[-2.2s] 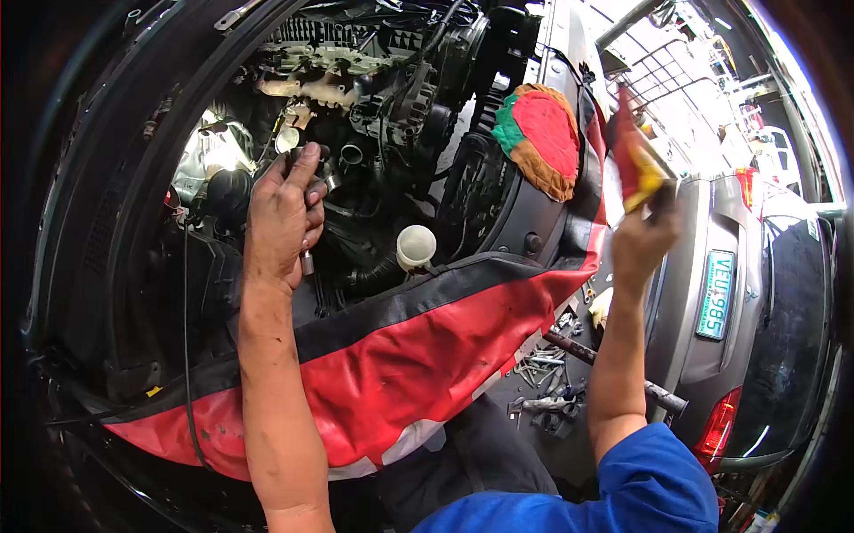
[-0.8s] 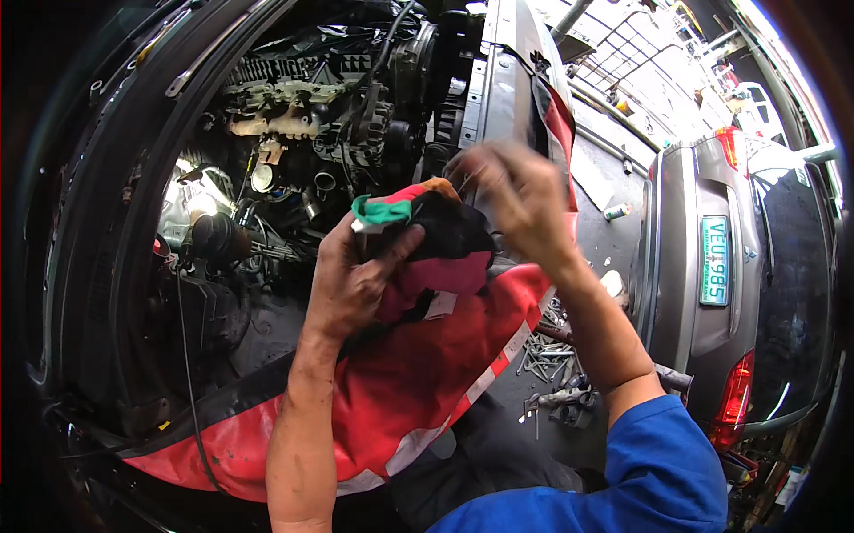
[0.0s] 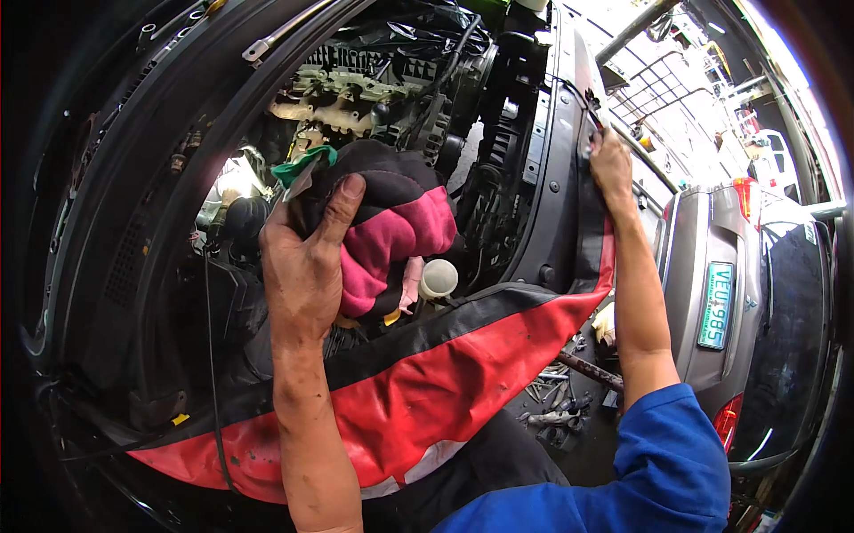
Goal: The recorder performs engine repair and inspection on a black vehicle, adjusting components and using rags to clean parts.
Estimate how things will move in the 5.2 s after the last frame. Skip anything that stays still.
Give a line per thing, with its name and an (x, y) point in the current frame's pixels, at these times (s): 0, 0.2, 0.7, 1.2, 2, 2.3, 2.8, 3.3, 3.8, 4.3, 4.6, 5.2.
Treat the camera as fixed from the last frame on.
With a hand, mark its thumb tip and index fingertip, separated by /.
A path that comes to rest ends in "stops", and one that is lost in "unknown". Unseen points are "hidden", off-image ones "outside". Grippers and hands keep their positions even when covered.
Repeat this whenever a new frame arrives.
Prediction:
pink, black and yellow patchwork rag: (383, 233) (377, 223) (373, 217) (320, 253) (343, 284) (347, 291) (356, 303) (356, 294) (355, 288) (358, 278) stops
green and white patchwork rag: (304, 171) (293, 175) (288, 184) (254, 196) (294, 223) (297, 234) (303, 251) (305, 240) (306, 239) (308, 221) (300, 233) (302, 224)
red and black fender cover: (420, 384) (423, 379) (428, 384) (510, 266) (552, 205) (561, 200) (565, 207) (559, 200) (559, 198) (550, 217) (553, 211) (558, 210)
left hand: (358, 175)/(349, 169) (350, 176)/(340, 176) (336, 176)/(325, 180) (283, 222)/(265, 217) (317, 261)/(308, 257) (313, 269)/(306, 270) (319, 272)/(310, 277) (316, 267)/(307, 271) (322, 258)/(313, 269) (322, 247)/(320, 252) (317, 257)/(314, 260) (322, 250)/(314, 252)
right hand: (593, 135)/(599, 133) (567, 88)/(581, 71) (565, 46)/(562, 46) outside (562, 21)/(563, 25) (558, 27)/(558, 29) (558, 45)/(570, 47) (562, 33)/(564, 34) (559, 29)/(560, 27) (547, 38)/(542, 32) (561, 30)/(560, 28) (563, 30)/(555, 24)

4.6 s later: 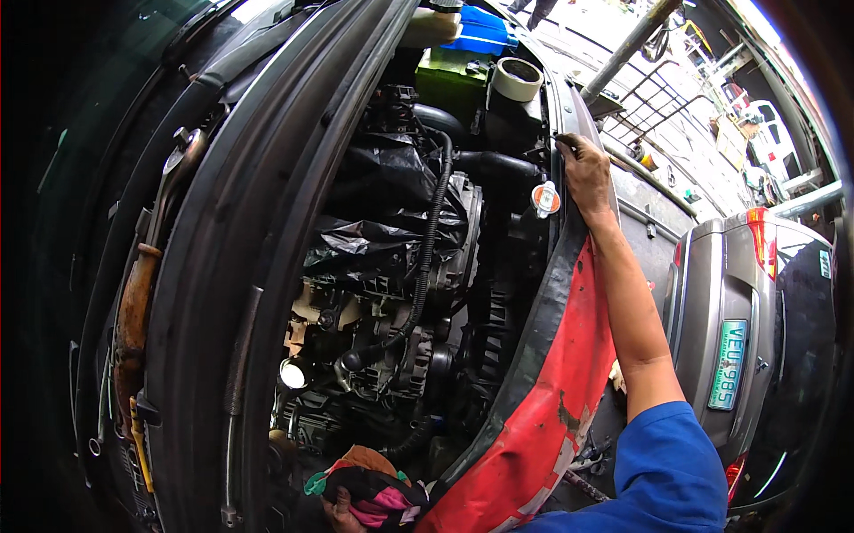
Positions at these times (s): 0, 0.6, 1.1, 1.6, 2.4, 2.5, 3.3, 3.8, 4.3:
pink, black and yellow patchwork rag: (374, 494) (376, 498) (372, 500) (367, 502) (361, 472) (357, 467) (383, 454) (501, 408) (536, 417)
green and white patchwork rag: (318, 482) (318, 483) (316, 484) (309, 486) (299, 467) (293, 468) (383, 485) (362, 456) (344, 455)
red and black fender cover: (550, 394) (552, 387) (551, 388) (547, 391) (467, 521) stops
left hand: (336, 486)/(333, 472) (339, 487)/(331, 470) (333, 489)/(327, 472) (331, 492)/(333, 476) (323, 470)/(324, 451) (313, 472)/(315, 448) (347, 464)/(348, 457) (347, 465)/(353, 442) (328, 460)/(332, 440)
right hand: (564, 142)/(562, 137) (565, 128)/(553, 119) (568, 137)/(558, 129) (578, 156)/(580, 130) (562, 182)/(585, 158) (556, 212)/(588, 181) (411, 458)/(396, 424) (541, 419)/(535, 381) (559, 420)/(596, 379)

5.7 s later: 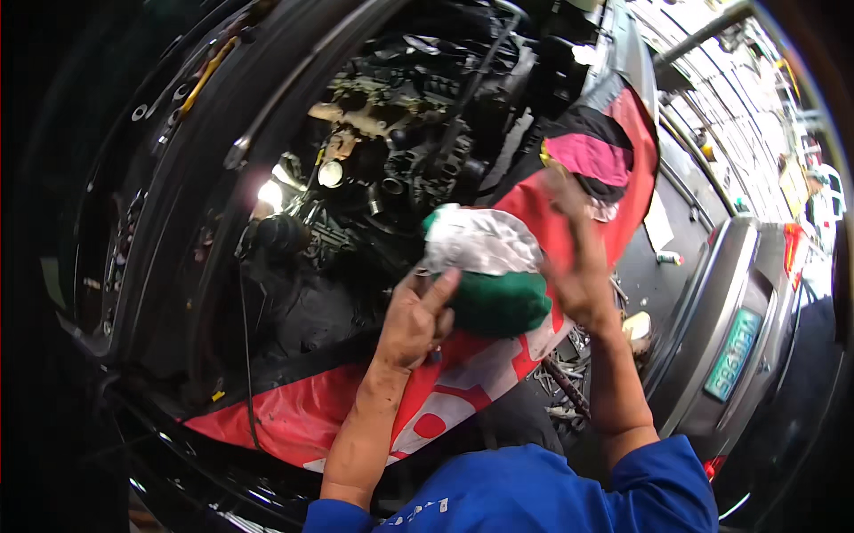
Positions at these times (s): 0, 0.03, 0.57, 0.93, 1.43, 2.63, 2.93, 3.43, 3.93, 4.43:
green and white patchwork rag: (487, 269) (485, 268) (399, 272) (447, 181) (437, 49) stops
chrome deep socket with extension: hidden hidden hidden (358, 263) (356, 241) hidden hidden (362, 161) (361, 139) (357, 140)
left hand: (456, 274)/(466, 277) (458, 280)/(470, 284) (386, 265)/(392, 238) (351, 252)/(363, 242) (354, 247)/(371, 237) (398, 147)/(406, 135) (399, 135)/(406, 126) (376, 152)/(381, 167) (363, 128)/(384, 118) (356, 128)/(376, 121)
right hand: (542, 247)/(550, 193) (504, 276)/(510, 212) (413, 292)/(400, 232) (450, 153)/(451, 130) (439, 48)/(457, 35) (423, 52)/(432, 36) stops

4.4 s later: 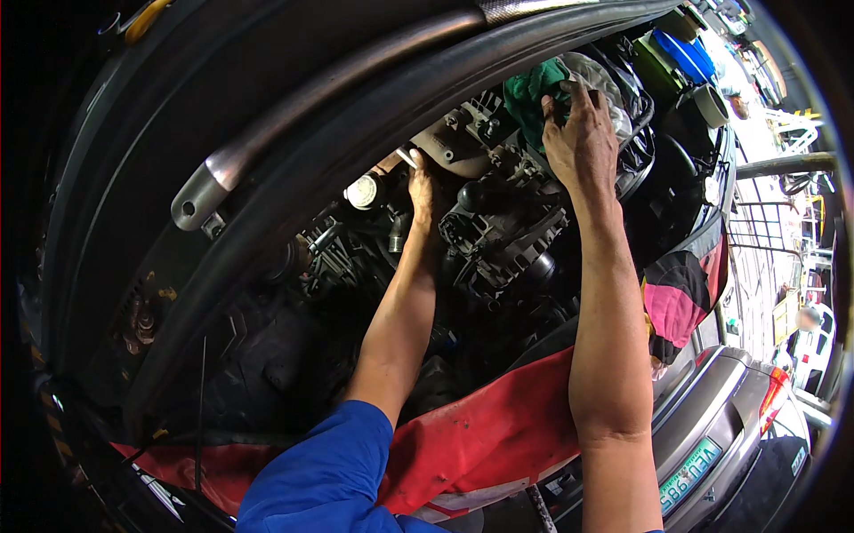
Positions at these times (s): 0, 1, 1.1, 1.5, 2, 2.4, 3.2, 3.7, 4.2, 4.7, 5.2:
left hand: (414, 144)/(438, 143) (426, 160)/(432, 167) (424, 160)/(431, 161) (434, 164)/(438, 163) (457, 196)/(468, 187) (462, 191)/(471, 181) (457, 185)/(467, 176) (464, 185)/(463, 191) (463, 184)/(470, 192) (452, 194)/(463, 189) (436, 185)/(445, 175)

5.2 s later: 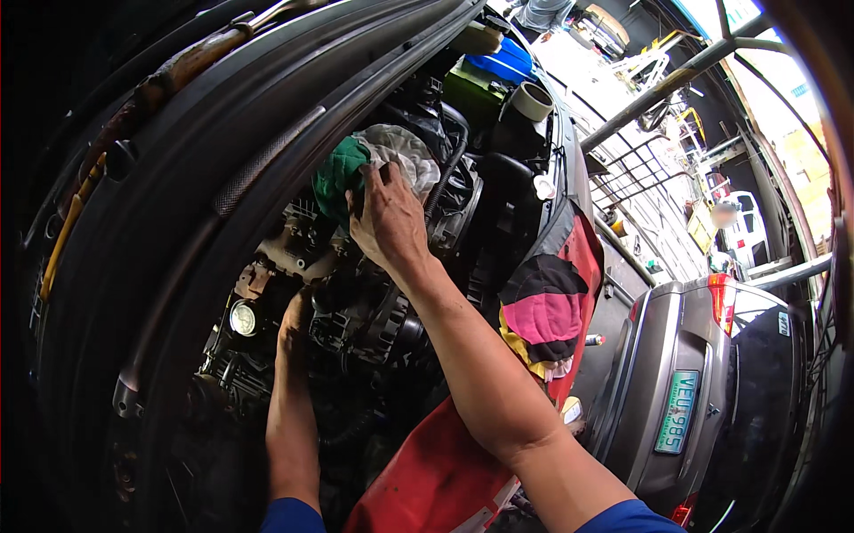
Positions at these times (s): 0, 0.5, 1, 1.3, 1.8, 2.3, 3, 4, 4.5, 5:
left hand: (307, 287)/(312, 275) (304, 292)/(306, 276) (295, 293)/(298, 279) (302, 293)/(305, 280) (315, 290)/(315, 278) (311, 289)/(313, 279) (310, 292)/(312, 285) (322, 286)/(324, 286) (318, 284)/(323, 287) (325, 282)/(331, 298)

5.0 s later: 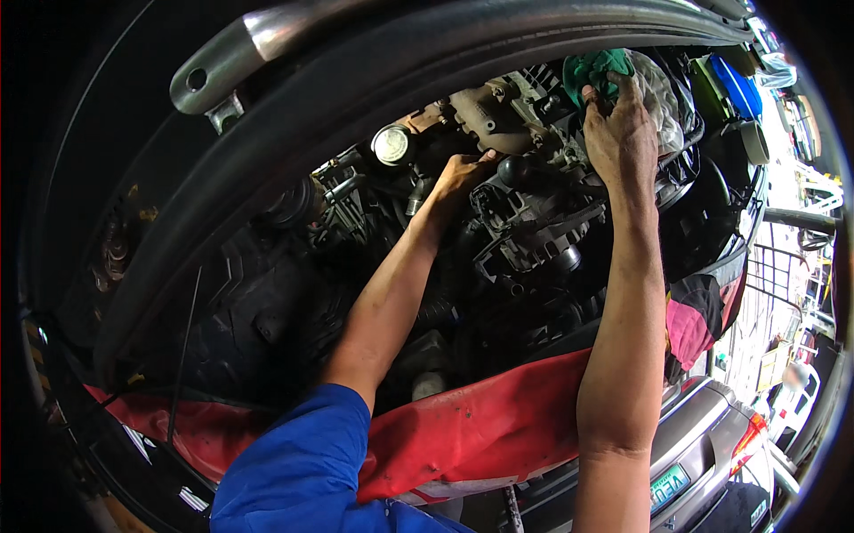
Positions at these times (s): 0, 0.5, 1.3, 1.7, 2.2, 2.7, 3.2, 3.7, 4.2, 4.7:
chrome deep socket with extension: hidden hidden hidden hidden (451, 142) (419, 262) (375, 268) (385, 270) (360, 246) (334, 239)
ratchet wrench with brown handle: hidden hidden hidden hidden hidden hidden hidden hidden (691, 356) (399, 212)
left hand: (495, 160)/(490, 178) (497, 148)/(489, 162) (500, 161)/(493, 175) (498, 157)/(490, 163) (458, 167)/(448, 168) (411, 284)/(391, 258) (384, 280)/(361, 270) (393, 284)/(370, 282) (380, 264)/(397, 272) (347, 246)/(348, 248)

